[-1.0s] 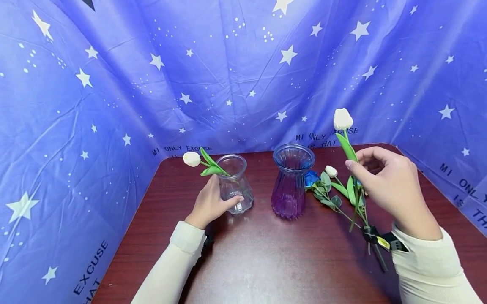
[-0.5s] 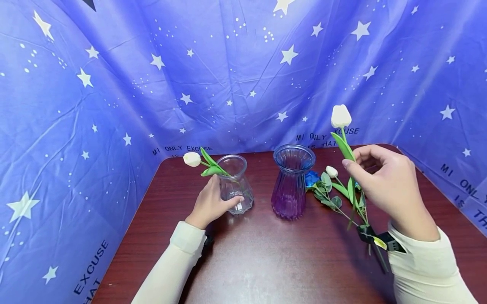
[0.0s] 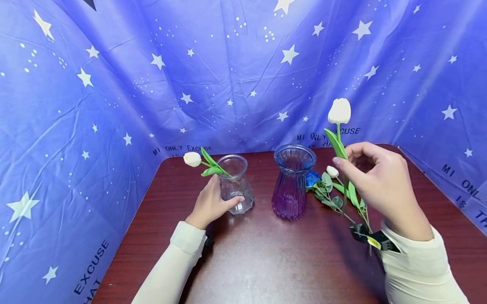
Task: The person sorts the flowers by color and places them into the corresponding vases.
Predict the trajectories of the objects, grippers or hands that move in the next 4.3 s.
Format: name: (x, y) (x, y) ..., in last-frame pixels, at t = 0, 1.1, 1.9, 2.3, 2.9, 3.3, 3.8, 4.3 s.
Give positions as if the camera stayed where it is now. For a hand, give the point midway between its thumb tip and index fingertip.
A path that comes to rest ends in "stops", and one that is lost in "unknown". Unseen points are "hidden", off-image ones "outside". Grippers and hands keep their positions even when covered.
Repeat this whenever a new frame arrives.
white tulip: (340, 150) (326, 145) (317, 142) (317, 137) (317, 133) (298, 133) (276, 141) (263, 144)
right hand: (346, 161) (329, 156) (323, 154) (323, 149) (318, 145) (302, 144) (283, 151) (271, 150)

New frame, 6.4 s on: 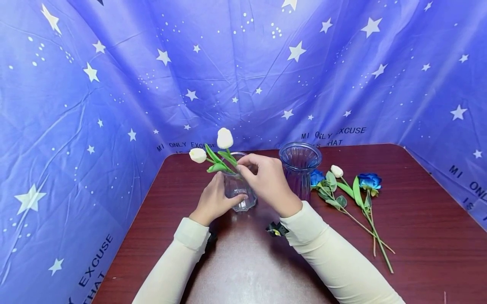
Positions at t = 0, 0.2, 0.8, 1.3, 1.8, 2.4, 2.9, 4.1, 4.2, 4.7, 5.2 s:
white tulip: (232, 160) (226, 162) (222, 165) stops
right hand: (243, 165) (241, 167) (238, 171) (238, 173) (243, 175) (254, 183) (269, 187) (314, 175) (319, 172) (337, 164) (348, 165)

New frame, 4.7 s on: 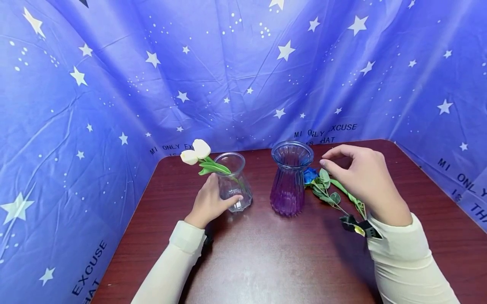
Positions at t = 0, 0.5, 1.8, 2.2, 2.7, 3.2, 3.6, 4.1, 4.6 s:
white tulip: (346, 191) (346, 191) (346, 191) (346, 191) (346, 188) (345, 188) (344, 187) (346, 185) (348, 176)
right hand: (328, 161) (339, 161) (349, 177) (356, 183) (353, 187) (350, 192) (351, 190) (354, 186) (354, 179)

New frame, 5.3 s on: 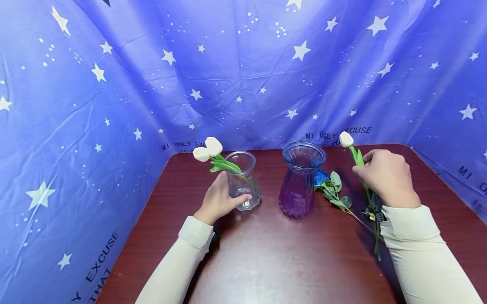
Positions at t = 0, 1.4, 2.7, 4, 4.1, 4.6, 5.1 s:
white tulip: (361, 165) (359, 147) (336, 140) (324, 120) (323, 119) (320, 122) (305, 136)
right hand: (365, 165) (365, 141) (345, 132) (336, 123) (336, 120) (331, 122) (318, 138)

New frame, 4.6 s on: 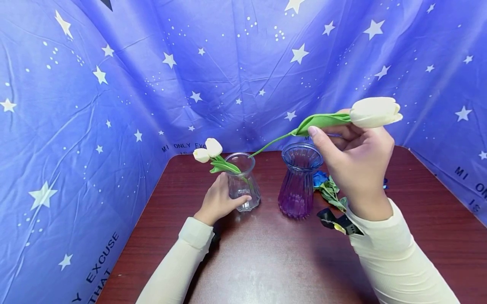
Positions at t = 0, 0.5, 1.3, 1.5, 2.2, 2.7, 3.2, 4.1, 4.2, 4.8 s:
white tulip: (317, 122) (304, 136) (282, 146) (276, 150) (262, 157) (256, 162) (252, 163) (244, 170) stops
right hand: (328, 123) (316, 138) (293, 148) (288, 151) (272, 158) (266, 163) (263, 165) (252, 165) (253, 166) (261, 174)

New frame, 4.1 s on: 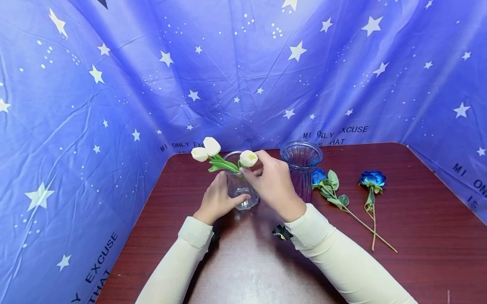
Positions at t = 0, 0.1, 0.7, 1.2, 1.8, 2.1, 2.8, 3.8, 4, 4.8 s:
left hand: (246, 187) (245, 188) (246, 187) (238, 205) (283, 204) (294, 191) (304, 181) stops
right hand: (251, 164) (251, 165) (260, 173) (282, 184) (325, 180) (341, 182) (346, 195) (345, 200) stops

